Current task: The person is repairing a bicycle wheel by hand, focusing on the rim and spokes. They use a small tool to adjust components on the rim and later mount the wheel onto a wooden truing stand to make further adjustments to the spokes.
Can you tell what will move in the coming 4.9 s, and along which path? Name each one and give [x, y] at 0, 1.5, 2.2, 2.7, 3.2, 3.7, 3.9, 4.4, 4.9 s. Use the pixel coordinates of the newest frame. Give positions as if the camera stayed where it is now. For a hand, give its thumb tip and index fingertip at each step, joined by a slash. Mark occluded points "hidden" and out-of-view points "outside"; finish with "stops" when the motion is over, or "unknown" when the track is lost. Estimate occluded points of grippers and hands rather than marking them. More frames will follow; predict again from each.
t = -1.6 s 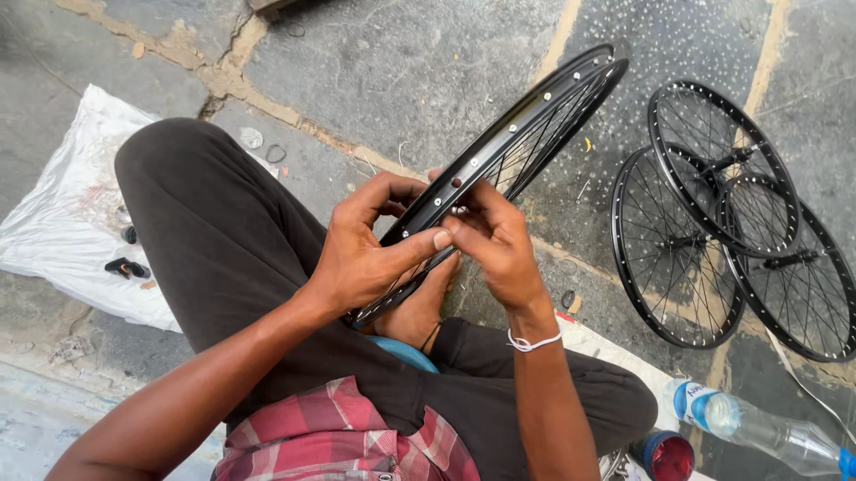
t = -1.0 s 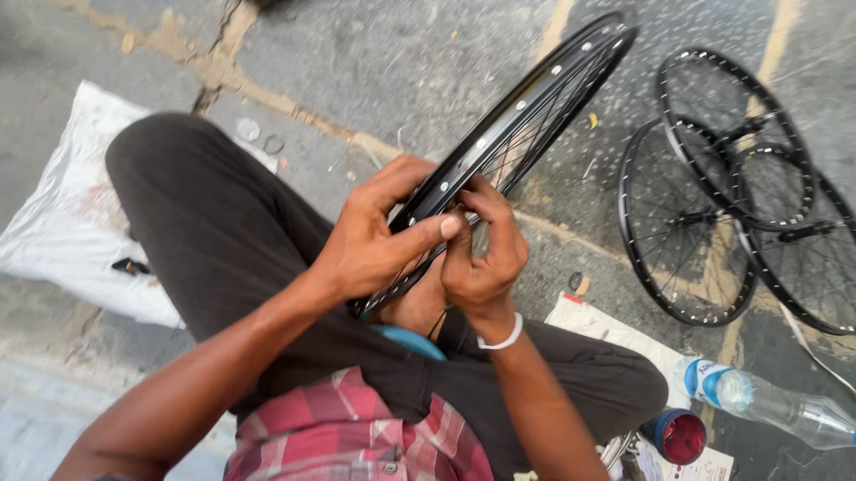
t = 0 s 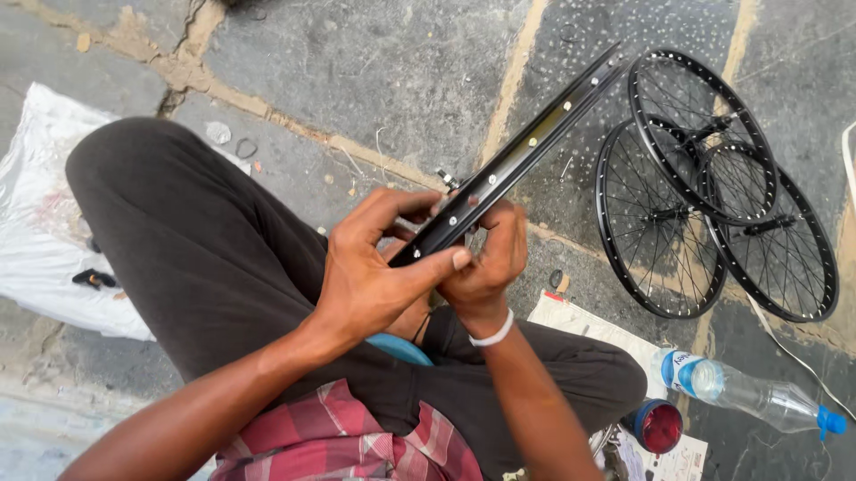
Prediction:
black spoked bicycle wheel: [498, 174] [532, 231] [494, 226] [495, 227] [497, 223] [521, 212] [512, 225] [60, 94] [115, 298]
small round metal spoke wrench: hidden [569, 203] [555, 206] [545, 207] [555, 203] [563, 198] [558, 200] [461, 218] outside
left hand: [453, 255]/[433, 200] [507, 238]/[470, 211] [472, 187]/[458, 210] [465, 185]/[453, 212] [465, 186]/[443, 214] [507, 218]/[506, 211] [493, 229]/[493, 226] outside/[78, 70] [294, 277]/[263, 286]
right hand: [438, 212]/[467, 199] [581, 213]/[573, 205] [575, 207]/[564, 196] [569, 205]/[559, 200] [567, 205]/[554, 197] [583, 200]/[563, 195] [577, 193]/[565, 192] [470, 194]/[458, 202] outside

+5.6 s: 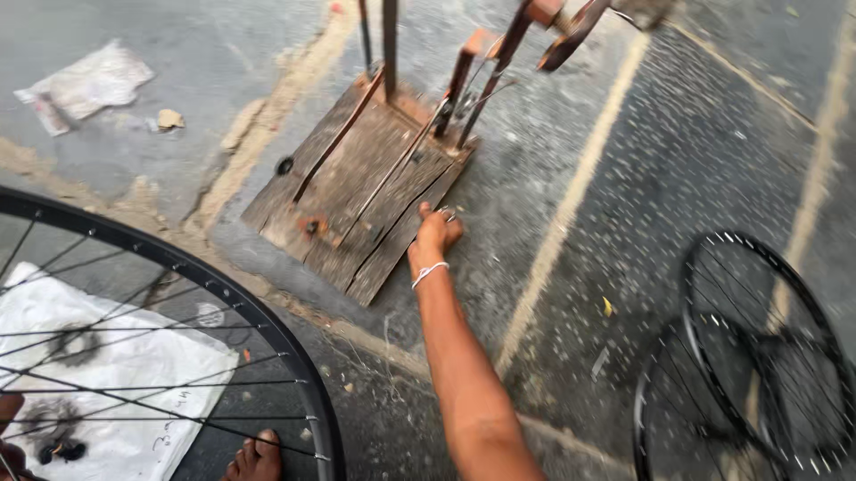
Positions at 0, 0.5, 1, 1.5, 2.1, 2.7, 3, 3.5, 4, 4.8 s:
black spoked bicycle wheel: [140, 354] [161, 311] outside [535, 338] [546, 337] [589, 351] [600, 378] [586, 370] [586, 378] [562, 372]
rusty truing stand with wooden base: [374, 174] [434, 332] [480, 355] [482, 465] [481, 438] [484, 416] [497, 407] [485, 412] [482, 407] [497, 471]
small round metal spoke wrench: [448, 214] [492, 394] [458, 379] stops
left hand: [272, 409]/[255, 414] [269, 436]/[277, 418] unknown
right hand: [445, 204]/[443, 206] [464, 360]/[470, 359] [558, 361]/[548, 351] outside/[774, 454] outside/[700, 405] outside/[692, 395] outside/[683, 407] outside/[689, 407] outside/[691, 403] outside/[676, 444]

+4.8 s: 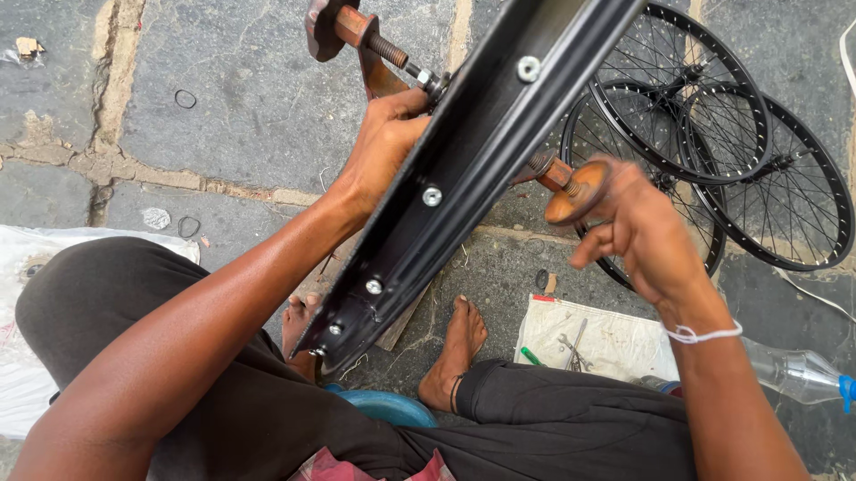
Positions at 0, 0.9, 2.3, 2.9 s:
black spoked bicycle wheel: [468, 140] [429, 132] [422, 145] [398, 154]
rusty truing stand with wooden base: [428, 234] [423, 232] [424, 239] [416, 250]
left hand: [439, 128]/[443, 139] [424, 122]/[432, 135] [413, 88]/[435, 116] [418, 96]/[428, 113]
right hand: [619, 191]/[568, 170] [581, 230]/[577, 194] [604, 191]/[588, 166] [548, 247]/[530, 230]

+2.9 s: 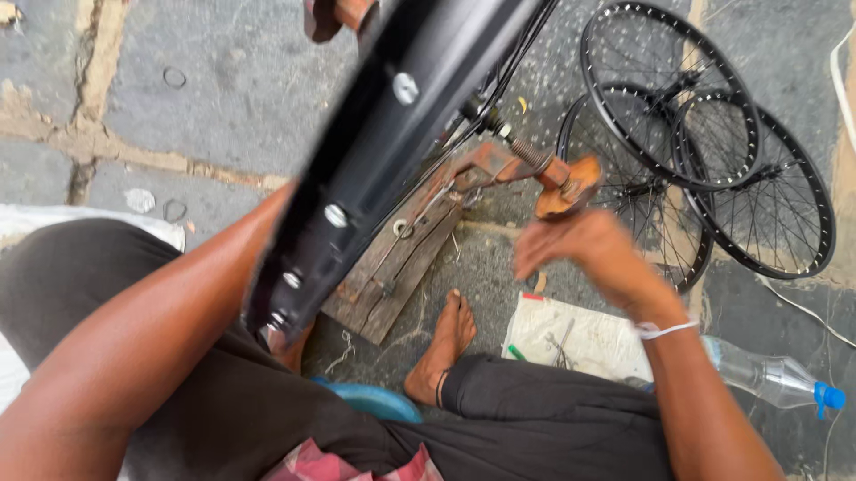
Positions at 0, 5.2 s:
rusty truing stand with wooden base: [415, 234] [399, 224]
left hand: [425, 74]/[434, 93] outside
right hand: [549, 236]/[532, 219] [557, 153]/[568, 162]

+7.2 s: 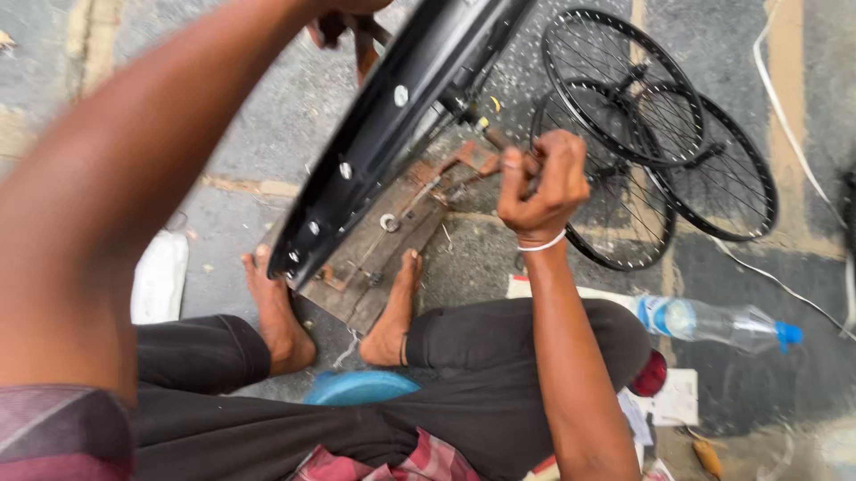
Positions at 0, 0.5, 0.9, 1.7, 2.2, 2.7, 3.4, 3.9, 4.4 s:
black spoked bicycle wheel: [401, 120] [401, 120] [398, 135] [399, 132] [395, 129] [399, 134] [393, 144] [381, 135] [381, 135]
rusty truing stand with wooden base: [395, 214] [419, 220] [411, 218] [411, 215] [409, 214] [413, 218] [401, 226] [389, 216] [378, 207]
right hand: [515, 162]/[536, 156] [312, 324]/[330, 290] [280, 312]/[294, 312] [277, 301]/[281, 290] [279, 325]/[308, 293] [293, 313]/[303, 309] [462, 96]/[523, 7] [418, 260]/[416, 247] [389, 246]/[395, 235]

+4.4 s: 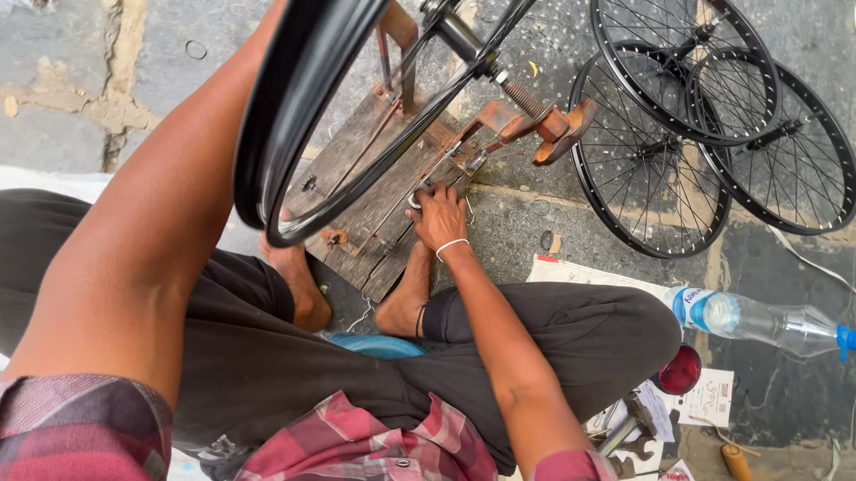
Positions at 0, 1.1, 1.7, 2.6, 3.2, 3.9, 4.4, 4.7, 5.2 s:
small round metal spoke wrench: [416, 199] [329, 134] hidden hidden hidden [311, 254] [346, 145] hidden hidden
left hand: outside/[344, 7] [378, 142]/[370, 146] [289, 220]/[317, 222] [302, 222]/[325, 238] [319, 210]/[329, 214] [327, 163]/[316, 165] [329, 169]/[320, 169] stops
right hand: [411, 212]/[419, 201] [386, 249]/[402, 239] [379, 301]/[385, 283] [369, 297]/[372, 279] [373, 298]/[374, 288] [336, 295]/[347, 283] [389, 202]/[414, 218] [380, 188]/[411, 218] [378, 184]/[411, 219]

